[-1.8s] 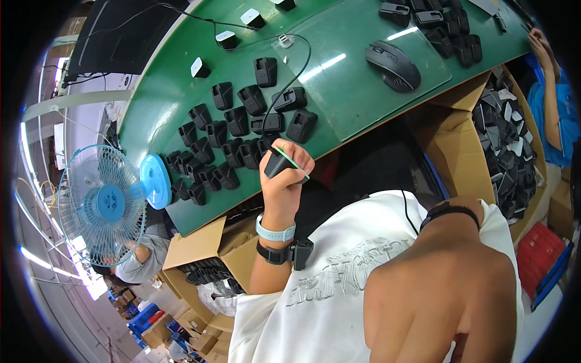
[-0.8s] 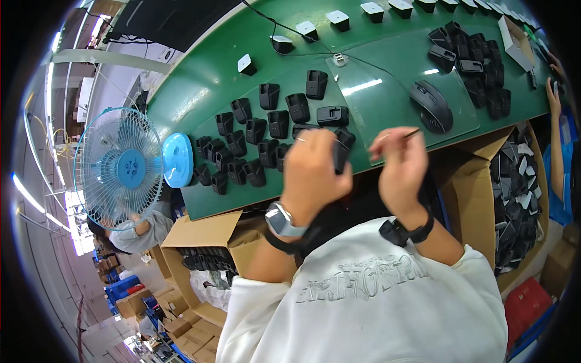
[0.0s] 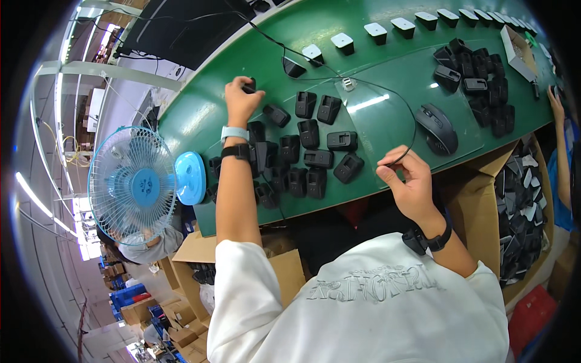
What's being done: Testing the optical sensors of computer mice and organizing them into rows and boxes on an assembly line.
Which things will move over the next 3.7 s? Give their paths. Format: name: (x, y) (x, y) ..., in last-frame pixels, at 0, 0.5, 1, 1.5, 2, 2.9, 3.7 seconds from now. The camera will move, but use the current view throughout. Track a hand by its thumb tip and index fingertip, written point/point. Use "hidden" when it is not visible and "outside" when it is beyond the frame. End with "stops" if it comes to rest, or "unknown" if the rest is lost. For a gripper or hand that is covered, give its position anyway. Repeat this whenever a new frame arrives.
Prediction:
black mouse charging dock: (249, 86) (339, 193) (353, 196) (360, 188) (367, 177) (362, 189) (377, 118)
black computer mouse: (437, 129) (437, 129) (437, 129) (437, 129) (419, 145) (438, 130) (433, 126)
thin black charging cable: (392, 91) (381, 99) (397, 109) (401, 108) (393, 108) (386, 101) (422, 90)
left hand: (263, 90)/(252, 82) (341, 199)/(342, 180) (355, 209)/(356, 192) (361, 201)/(367, 180) (344, 172)/(368, 163) (378, 205)/(371, 180) (380, 127)/(370, 108)
right hand: (381, 166)/(383, 163) (347, 174)/(349, 163) (368, 178)/(371, 172) (367, 176)/(373, 171) (424, 145)/(421, 127) (434, 139)/(443, 116) (437, 127)/(432, 130)

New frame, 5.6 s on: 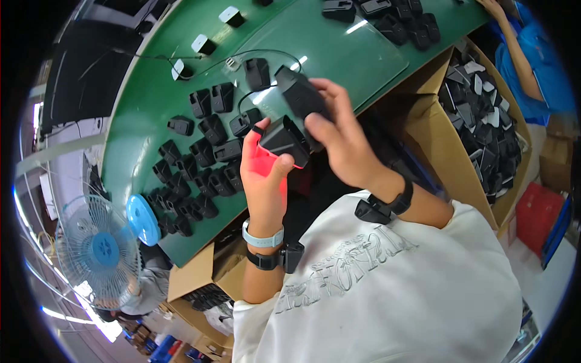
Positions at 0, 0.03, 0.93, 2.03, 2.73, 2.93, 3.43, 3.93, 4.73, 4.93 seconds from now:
black mouse charging dock: (285, 141) (287, 142) (281, 154) (288, 180) (307, 122) stops
black computer mouse: (303, 100) (300, 104) (298, 116) (363, 61) stops
thin black charging cable: (286, 54) (290, 52) (296, 48) (292, 54) (290, 55) (299, 55) (270, 70) stops
black mouse charging dock: (253, 149) (253, 149) (253, 149) (253, 149) (257, 150) (258, 150) (446, 108) hidden hidden hidden
bunch of black charging docks: (229, 179) (229, 179) (229, 179) (229, 179) (229, 179) (229, 179) (229, 179) (229, 179) (246, 165) (244, 162)
left hand: (293, 153)/(267, 118) (293, 154)/(266, 119) (279, 172)/(269, 134) (301, 180)/(278, 164) (309, 133)/(282, 125) (283, 152)/(259, 139) (322, 171)/(313, 153) (253, 194)/(235, 195) (282, 158)/(259, 158) (278, 156)/(256, 156)
right hand: (313, 113)/(317, 81) (309, 119)/(312, 84) (302, 143)/(316, 91) (339, 103)/(337, 106) (329, 92)/(331, 90) (333, 87)/(349, 89) (431, 114)/(443, 100) (388, 114)/(379, 105) (301, 127)/(282, 123) (300, 127)/(284, 123)

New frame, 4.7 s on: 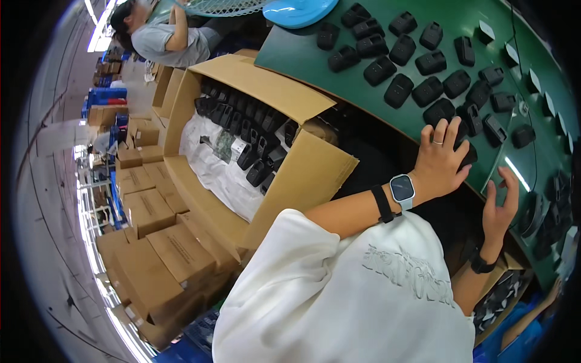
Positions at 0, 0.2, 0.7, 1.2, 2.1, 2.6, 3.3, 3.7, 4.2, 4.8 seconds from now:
black mouse charging dock: (500, 194) (500, 194) (494, 185) (495, 186) (490, 192) (489, 187) (495, 187) stops
bunch of black charging docks: (454, 132) (454, 129) (442, 150) (225, 146) (222, 142) (222, 142) (222, 142) (222, 142) (222, 142) (226, 145)
bunch of black charging docks: (378, 73) (378, 73) (378, 73) (378, 73) (372, 76) (356, 73) (203, 128) stops
left hand: (466, 167)/(465, 146) (465, 162)/(462, 141) (441, 176)/(438, 143) (237, 156)/(227, 144) (388, 94)/(376, 74) (368, 94)/(354, 70) (209, 136)/(203, 128) (202, 131)/(196, 122) (227, 141)/(219, 134) (238, 151)/(219, 146)
right hand: (495, 181)/(500, 167) (492, 178)/(497, 167) (487, 176)/(492, 167) (490, 178)/(496, 171) (486, 182)/(490, 178) (485, 179)/(490, 174) (491, 177)/(494, 172) stops

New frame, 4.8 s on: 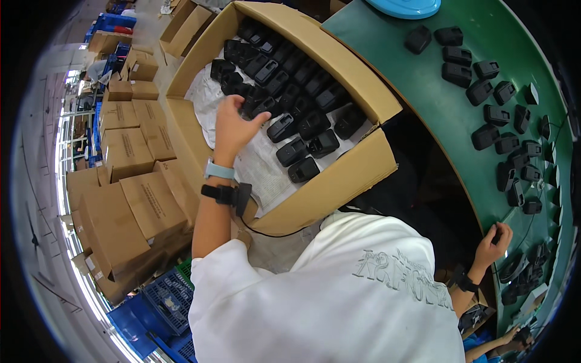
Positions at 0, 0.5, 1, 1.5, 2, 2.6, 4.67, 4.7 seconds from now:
black mouse charging dock: (418, 39) (418, 39) (418, 39) (418, 39) (418, 39) (418, 39) (220, 68) (219, 67)
left hand: (266, 114)/(243, 102) (264, 117)/(237, 92) (274, 119)/(240, 91) (266, 119)/(237, 93) (278, 129)/(269, 117) (278, 94)/(263, 87) (229, 60)/(221, 66) (227, 60)/(224, 64)

